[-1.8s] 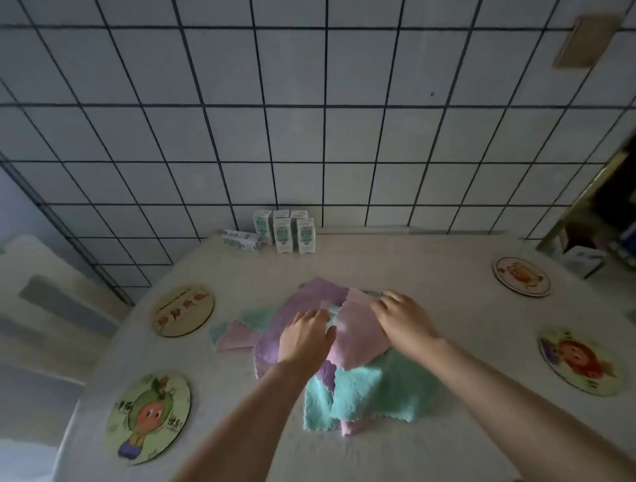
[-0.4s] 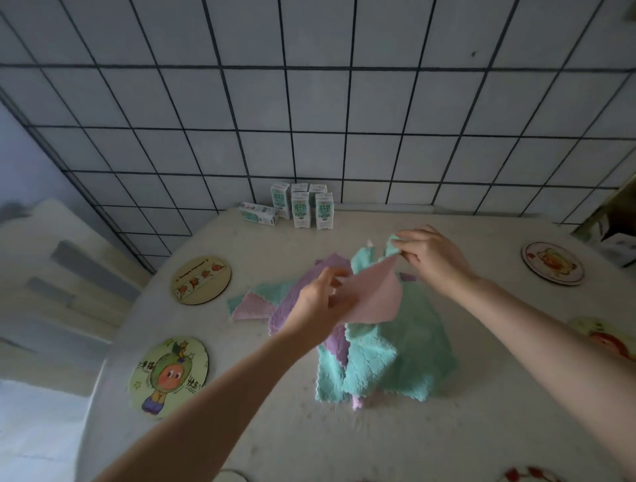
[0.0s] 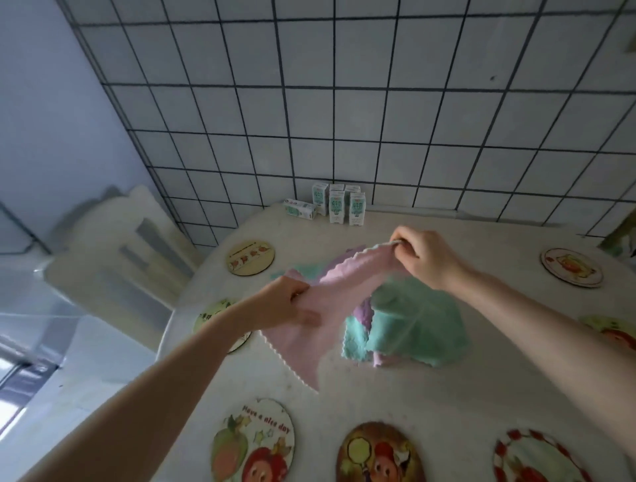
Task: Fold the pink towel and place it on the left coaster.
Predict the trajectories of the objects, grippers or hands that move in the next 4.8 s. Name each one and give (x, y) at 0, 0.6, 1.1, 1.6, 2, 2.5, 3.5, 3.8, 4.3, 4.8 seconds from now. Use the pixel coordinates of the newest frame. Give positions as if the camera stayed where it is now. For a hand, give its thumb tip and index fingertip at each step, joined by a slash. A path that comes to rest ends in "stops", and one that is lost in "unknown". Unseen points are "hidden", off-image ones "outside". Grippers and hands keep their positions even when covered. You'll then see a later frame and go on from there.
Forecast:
pink towel with green reverse: (324, 308) (246, 291) (238, 347) (244, 401) (246, 380) (253, 371) (250, 367) (251, 371) (249, 370) (245, 385)
left hand: (320, 321)/(308, 313) (184, 283)/(173, 278) (180, 396)/(183, 394) (173, 471)/(180, 466) (187, 380)/(191, 381) (195, 353)/(198, 357) (251, 432)/(253, 390) (207, 444)/(209, 401) (198, 438)/(198, 401) (253, 452)/(258, 402)
right hand: (398, 249)/(396, 253) (302, 250)/(307, 251) (316, 378)/(298, 370) (321, 455)/(306, 445) (309, 358)/(311, 354) (310, 342)/(314, 344) (288, 423)/(265, 389) (333, 437)/(302, 396) (309, 410)/(299, 395) (294, 437)/(277, 425)

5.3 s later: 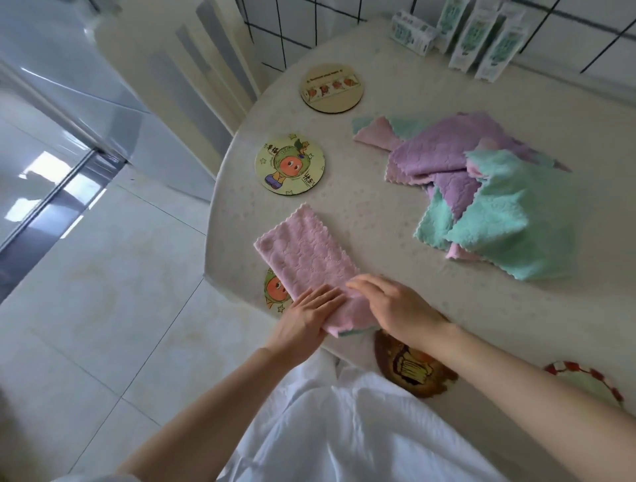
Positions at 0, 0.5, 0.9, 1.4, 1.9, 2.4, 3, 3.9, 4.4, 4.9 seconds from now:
pink towel with green reverse: (313, 266) (308, 262) (299, 251) (297, 248) (294, 247) (300, 249) (301, 252) (332, 82) (332, 85) (335, 80)
left hand: (336, 317)/(344, 292) (314, 294)/(327, 291) (281, 245)/(295, 260) (262, 238)/(263, 244) (262, 240)/(256, 227) (281, 262)/(280, 242) (269, 252)/(263, 245) (299, 77)/(298, 77) (304, 78)/(299, 76) (300, 75)/(303, 69)
right hand: (370, 293)/(351, 279) (370, 288)/(332, 270) (320, 242)/(338, 245) (309, 213)/(313, 216) (312, 209)/(319, 205) (334, 256)/(345, 245) (335, 252)/(344, 255) (367, 88)/(371, 85) (361, 93)/(364, 92) (396, 107)/(392, 104)

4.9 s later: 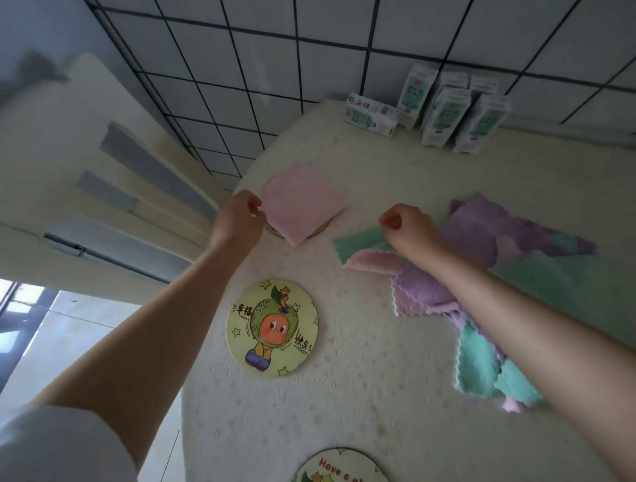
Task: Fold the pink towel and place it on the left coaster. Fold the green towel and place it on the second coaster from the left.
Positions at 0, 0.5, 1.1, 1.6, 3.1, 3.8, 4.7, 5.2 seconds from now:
green towel with pink reverse: (552, 286) (552, 286) (503, 318) (497, 316) (336, 271) (345, 388) (336, 381) (334, 377)
left hand: (258, 211)/(259, 201) (412, 304)/(418, 294) (546, 272)/(530, 267) (532, 279)/(525, 266) (247, 338)/(278, 340) outside (268, 381)/(270, 378) (259, 373)/(258, 370)
right hand: (388, 225)/(381, 220) (529, 326)/(516, 319) (618, 284)/(587, 267) (617, 274)/(612, 258) (481, 369)/(476, 347) outside (423, 394)/(431, 403) (424, 384)/(433, 388)

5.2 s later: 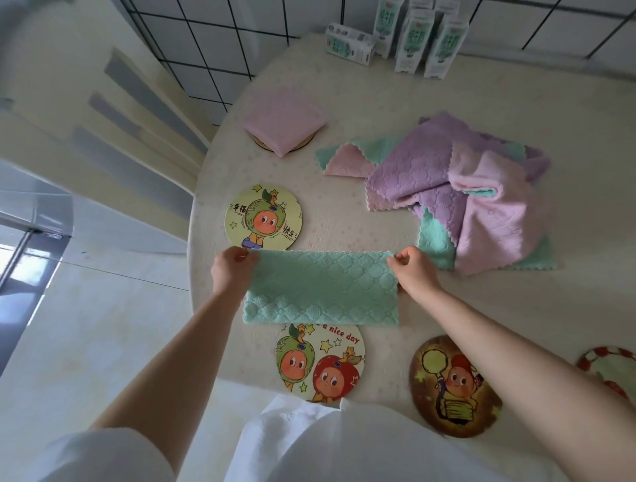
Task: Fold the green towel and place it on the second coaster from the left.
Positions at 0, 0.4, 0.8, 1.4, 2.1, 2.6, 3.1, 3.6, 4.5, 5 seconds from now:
green towel with pink reverse: (321, 287) (321, 286) (322, 289) (319, 292) (315, 324) (317, 323) (298, 306) stops
left hand: (253, 251)/(252, 252) (314, 338)/(317, 307) (277, 352)/(269, 314) (270, 343)/(261, 308) (362, 384)/(355, 353) (329, 378)/(332, 348) (276, 314)/(288, 323) (266, 311)/(279, 323) (256, 306)/(253, 301) (260, 306)/(259, 300)
right hand: (388, 258)/(395, 262) (371, 328)/(350, 298) (415, 365)/(380, 325) (400, 338)/(379, 320) (380, 375)/(356, 358) (405, 314)/(344, 322) (324, 289)/(342, 294) (319, 280)/(335, 287) (330, 303)/(339, 289) (333, 302)/(338, 301)

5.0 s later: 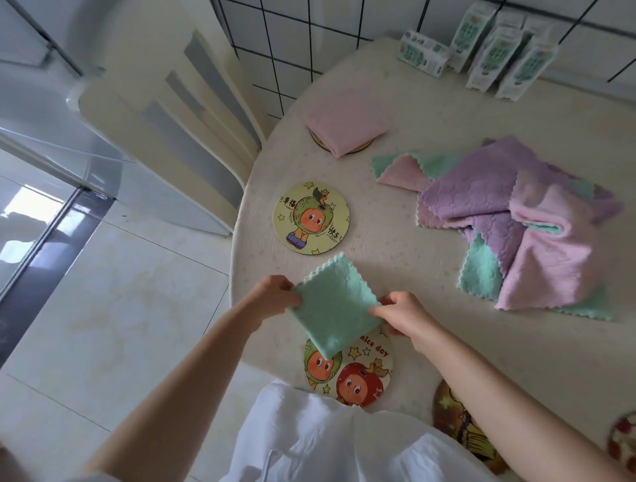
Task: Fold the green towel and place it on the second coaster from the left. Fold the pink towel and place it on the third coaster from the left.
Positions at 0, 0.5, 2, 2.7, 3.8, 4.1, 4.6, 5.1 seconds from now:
green towel with pink reverse: (335, 304) (313, 214) stops
pink towel with green reverse: (552, 246) (552, 246) (552, 246) (542, 254) (582, 238) (548, 207) (438, 268) (404, 369)
left hand: (297, 301)/(296, 295) (281, 204)/(280, 198) (491, 243)/(490, 242) (563, 197)/(577, 190) (568, 201)/(552, 192) (472, 157)/(473, 161) (374, 307)/(382, 293) (351, 448)/(363, 444)
right hand: (370, 311)/(374, 311) (344, 224)/(348, 220) (586, 256)/(580, 254) (593, 221)/(587, 229) outside outside (544, 307)/(510, 290) (515, 455)/(474, 434)

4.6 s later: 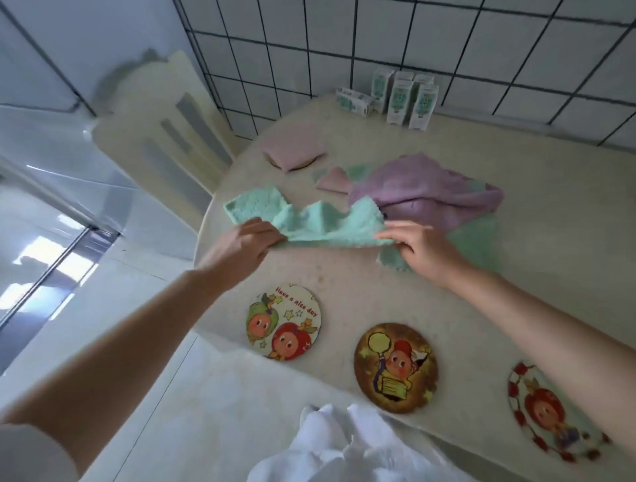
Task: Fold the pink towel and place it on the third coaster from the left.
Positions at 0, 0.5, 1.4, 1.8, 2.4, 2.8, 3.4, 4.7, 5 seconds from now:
pink towel with green reverse: (330, 225) (326, 332) (330, 303) (329, 299) (329, 300) (328, 301) (323, 306) (304, 312) (295, 307)
left hand: (275, 245)/(283, 238) (274, 387)/(284, 382) (273, 285)/(273, 291) (271, 275)/(266, 279) (310, 359)/(315, 325) (273, 359)/(272, 328) (316, 353)/(310, 313) (303, 329)/(310, 325) (279, 310)/(294, 311)
right hand: (403, 245)/(378, 234) (415, 390)/(382, 374) (385, 279)/(386, 284) (384, 271)/(393, 278) (376, 350)/(352, 323) (402, 362)/(380, 334) (381, 346)/(369, 345) (346, 304)/(350, 312) (313, 292)/(327, 289)

